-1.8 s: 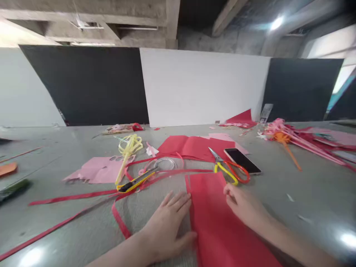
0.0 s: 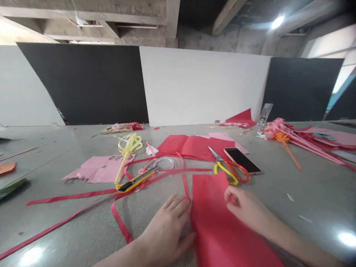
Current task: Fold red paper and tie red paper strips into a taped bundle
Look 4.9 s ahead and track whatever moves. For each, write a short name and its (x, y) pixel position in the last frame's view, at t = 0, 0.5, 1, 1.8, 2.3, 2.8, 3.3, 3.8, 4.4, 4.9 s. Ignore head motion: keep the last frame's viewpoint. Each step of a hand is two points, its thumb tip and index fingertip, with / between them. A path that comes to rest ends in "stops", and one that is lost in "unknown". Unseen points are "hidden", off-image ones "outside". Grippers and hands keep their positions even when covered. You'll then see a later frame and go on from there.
folded red paper sheet: (224, 226) (216, 216) (221, 224) (217, 218) (221, 223) (220, 222) stops
left hand: (193, 236)/(198, 212) (192, 227)/(196, 213) (192, 226)/(197, 215) (190, 223)/(195, 219) (191, 225)/(195, 212) (191, 229)/(196, 209) (192, 229)/(196, 212) (191, 227)/(197, 209) stops
right hand: (234, 203)/(229, 204) (227, 196)/(219, 188) (232, 201)/(225, 200) (226, 196)/(220, 190) (236, 205)/(231, 207) (231, 200)/(227, 201) (227, 193)/(223, 191) (230, 201)/(227, 200) stops

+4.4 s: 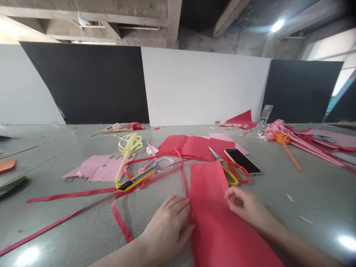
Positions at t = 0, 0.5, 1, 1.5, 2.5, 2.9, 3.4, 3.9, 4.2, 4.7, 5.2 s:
folded red paper sheet: (220, 220) (221, 220) (220, 220) (220, 219) (215, 214) (219, 218) (217, 217) stops
left hand: (190, 226)/(197, 208) (191, 226)/(198, 209) (191, 226)/(198, 209) (192, 224)/(198, 216) (198, 228)/(200, 223) (197, 226)/(200, 223) (196, 226)/(201, 222) (196, 228)/(201, 221) (196, 226)/(200, 219) (196, 228)/(201, 219) (198, 228)/(201, 225)
right hand: (231, 203)/(228, 202) (229, 201)/(229, 202) (231, 204)/(230, 205) (231, 205)/(229, 207) (232, 203)/(229, 205) (237, 212)/(232, 213) (234, 207)/(229, 208) (232, 200)/(227, 199) (235, 206)/(232, 209) (240, 213)/(235, 215) (234, 211)/(232, 211)

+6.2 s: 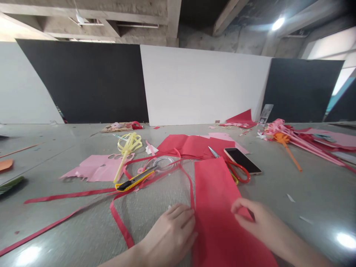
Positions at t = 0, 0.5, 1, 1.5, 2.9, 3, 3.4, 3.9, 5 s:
narrow red paper strip: (191, 188) (186, 182) (189, 188) (187, 181) (193, 189) stops
left hand: (198, 228)/(203, 224) (200, 234)/(202, 227) (201, 234)/(202, 229) (200, 235)/(199, 238) (196, 239)/(206, 240) (196, 239)/(206, 240) (195, 239)/(207, 238) (195, 239)/(207, 241) (195, 239)/(204, 239)
right hand: (239, 214)/(234, 215) (233, 203)/(229, 202) (241, 216)/(234, 215) (234, 214)/(233, 216) (242, 222)/(236, 225) (241, 220)/(235, 222) (240, 217)/(234, 220) (245, 225)/(236, 226) (244, 219)/(236, 219)

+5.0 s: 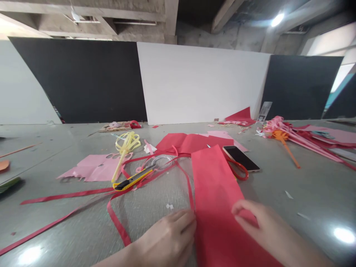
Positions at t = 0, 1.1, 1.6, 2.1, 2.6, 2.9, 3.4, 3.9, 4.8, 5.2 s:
folded red paper sheet: (221, 210) (222, 213) (221, 213) (222, 211) (218, 200) (216, 202) (213, 188) (213, 208) (210, 201) (215, 195)
narrow red paper strip: (190, 188) (187, 186) (189, 187) (188, 187) (192, 185) (187, 184) (182, 177) hidden hidden hidden
left hand: (193, 237)/(202, 237) (194, 236)/(203, 231) (194, 236)/(204, 234) (194, 235)/(202, 233) (191, 238)/(204, 233) (189, 235)/(204, 231) (189, 196)/(195, 207) (189, 213)/(180, 220) (175, 208)/(176, 218) (172, 210)/(170, 221)
right hand: (242, 216)/(234, 217) (241, 214)/(234, 215) (237, 217)/(232, 218) (239, 217)/(233, 219) (235, 203)/(230, 203) (232, 199)/(228, 199) (231, 197)/(230, 199) (203, 206)/(189, 199) (195, 187)/(196, 198) (202, 180)/(202, 190)

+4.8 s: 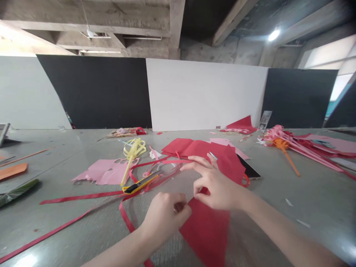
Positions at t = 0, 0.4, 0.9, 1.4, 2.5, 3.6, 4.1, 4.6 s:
folded red paper sheet: (214, 203) (218, 198) (212, 218) (214, 201) (215, 205) (219, 213) (223, 214) (222, 212)
narrow red paper strip: hidden hidden hidden (194, 179) (185, 187) (186, 188) (188, 190) (188, 190)
left hand: (183, 209)/(183, 218) (180, 211)/(178, 220) (199, 230)/(196, 229) (202, 212)/(202, 210) (199, 227)/(200, 228) (198, 233)/(203, 233) (199, 234)/(202, 231) (198, 234)/(202, 230)
right hand: (200, 191)/(201, 201) (206, 185)/(207, 193) (198, 203)/(196, 212) (227, 179)/(229, 164) (232, 197)/(228, 192) (237, 204)/(232, 205) (246, 220)/(244, 225) (248, 216)/(239, 222)

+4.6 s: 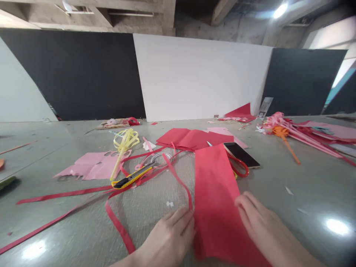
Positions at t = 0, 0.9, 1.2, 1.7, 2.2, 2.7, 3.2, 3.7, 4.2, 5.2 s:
folded red paper sheet: (220, 205) (216, 200) (216, 199) (218, 204) (218, 202) (212, 192) (209, 186) (216, 195) (218, 196) (223, 207)
narrow red paper strip: (183, 184) (183, 182) (183, 183) (181, 180) (187, 184) (186, 182) (184, 180) (188, 186) (189, 186) (145, 159)
left hand: (193, 231)/(198, 225) (194, 232)/(194, 231) (194, 230)/(195, 229) (194, 232)/(195, 230) (199, 239)/(201, 237) (198, 238)/(205, 231) (195, 251)/(210, 239) (195, 259)/(210, 240) (197, 261)/(211, 240) (158, 183)/(159, 186)
right hand: (246, 209)/(237, 214) (240, 202)/(229, 189) (238, 210)/(231, 188) (240, 215)/(229, 193) (244, 215)/(235, 210) (237, 206)/(226, 192) (238, 201)/(226, 186) (244, 210)/(232, 194) (246, 216)/(233, 195) (262, 197)/(241, 194)

